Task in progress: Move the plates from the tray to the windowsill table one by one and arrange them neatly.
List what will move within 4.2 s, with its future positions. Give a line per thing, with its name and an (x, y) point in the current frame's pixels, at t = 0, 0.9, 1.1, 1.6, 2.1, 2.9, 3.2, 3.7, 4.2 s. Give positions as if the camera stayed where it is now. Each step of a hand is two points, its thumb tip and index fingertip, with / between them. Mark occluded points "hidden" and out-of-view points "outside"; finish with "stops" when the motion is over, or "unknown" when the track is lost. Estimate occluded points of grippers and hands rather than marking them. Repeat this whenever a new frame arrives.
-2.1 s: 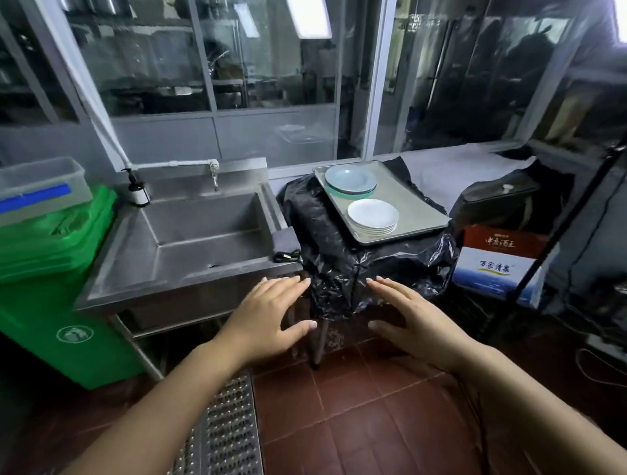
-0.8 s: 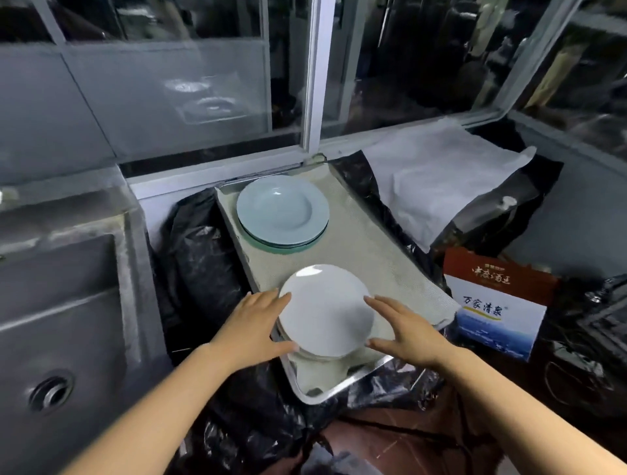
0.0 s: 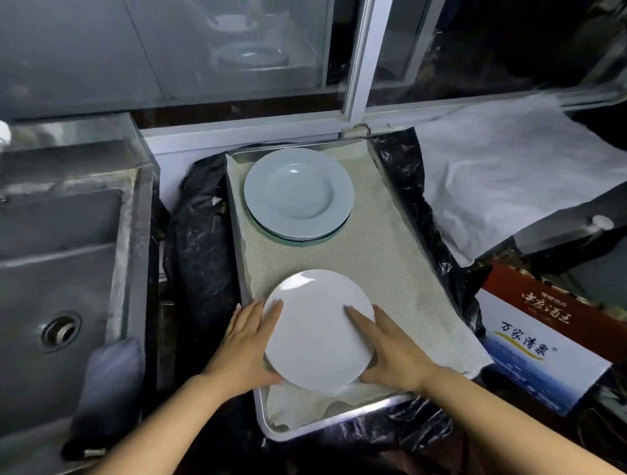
small round white plate: (318, 329) (248, 344) (132, 395) outside hidden hidden hidden hidden hidden
left hand: (294, 375)/(278, 295) (236, 422)/(182, 296) outside/(32, 339) unknown
right hand: (353, 376)/(349, 300) (307, 393)/(296, 297) (219, 445)/(197, 324) outside unknown

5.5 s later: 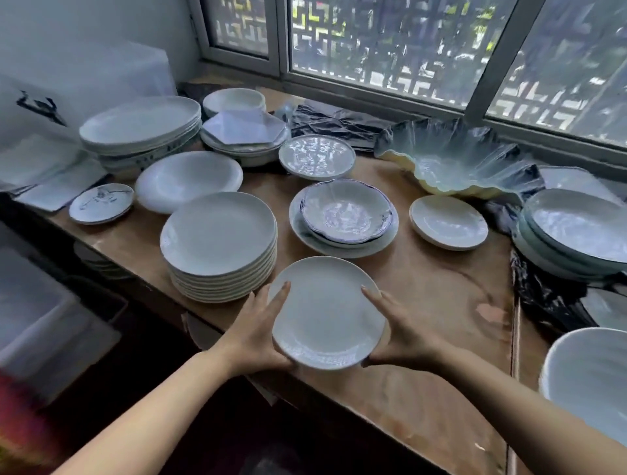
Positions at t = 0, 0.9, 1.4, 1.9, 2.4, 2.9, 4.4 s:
small round white plate: (326, 311) (317, 287) (317, 290) (318, 294) hidden hidden hidden
left hand: (303, 365)/(287, 275) (299, 336)/(292, 267) (298, 337)/(290, 266) (357, 353)/(360, 306) unknown
right hand: (362, 362)/(362, 284) (340, 331)/(349, 281) (344, 342)/(360, 288) (387, 387)/(424, 339) unknown

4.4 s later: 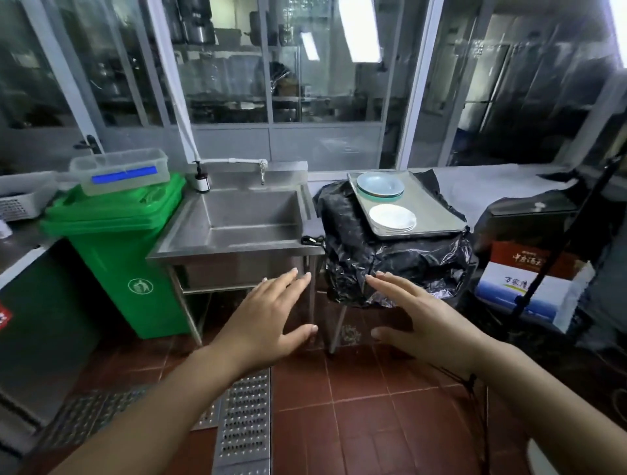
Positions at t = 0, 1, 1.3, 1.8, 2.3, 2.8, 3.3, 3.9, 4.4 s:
small round white plate: (393, 215) (393, 215) (393, 215) (393, 215) (390, 214) (394, 208) (393, 180) (354, 168) (331, 221)
left hand: (320, 326)/(311, 265) (380, 208)/(379, 191) (382, 208)/(380, 194) (379, 216)/(376, 205) (377, 225)/(379, 204) (384, 217)/(380, 197) (388, 195)/(372, 170) (364, 191)/(327, 166) (364, 246)/(296, 225)
right hand: (372, 332)/(365, 272) (413, 222)/(415, 205) (414, 218)/(417, 205) (402, 224)/(411, 214) (398, 231)/(407, 214) (400, 227)/(409, 208) (407, 197)/(407, 174) (373, 183)/(359, 157) (351, 244)/(322, 201)

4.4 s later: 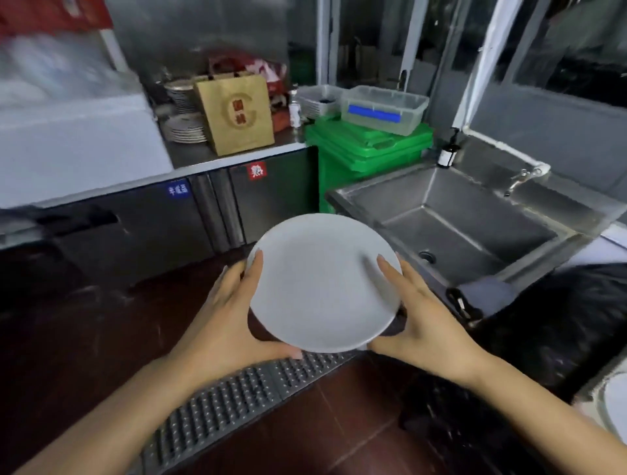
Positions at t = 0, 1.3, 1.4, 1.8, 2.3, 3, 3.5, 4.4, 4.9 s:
small round white plate: (324, 282) outside outside hidden hidden hidden hidden hidden hidden
left hand: (302, 361)/(254, 239) outside outside unknown
right hand: (359, 344)/(376, 250) outside outside unknown

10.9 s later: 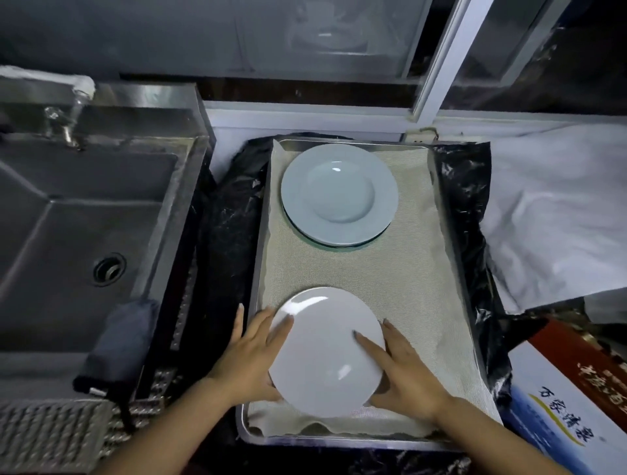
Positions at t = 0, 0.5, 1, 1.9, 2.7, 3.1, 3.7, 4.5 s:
small round white plate: (326, 351) (278, 367) outside hidden hidden hidden hidden hidden
left hand: (286, 405)/(279, 326) (252, 437)/(214, 331) outside unknown
right hand: (357, 397)/(358, 329) (332, 406)/(322, 317) outside unknown

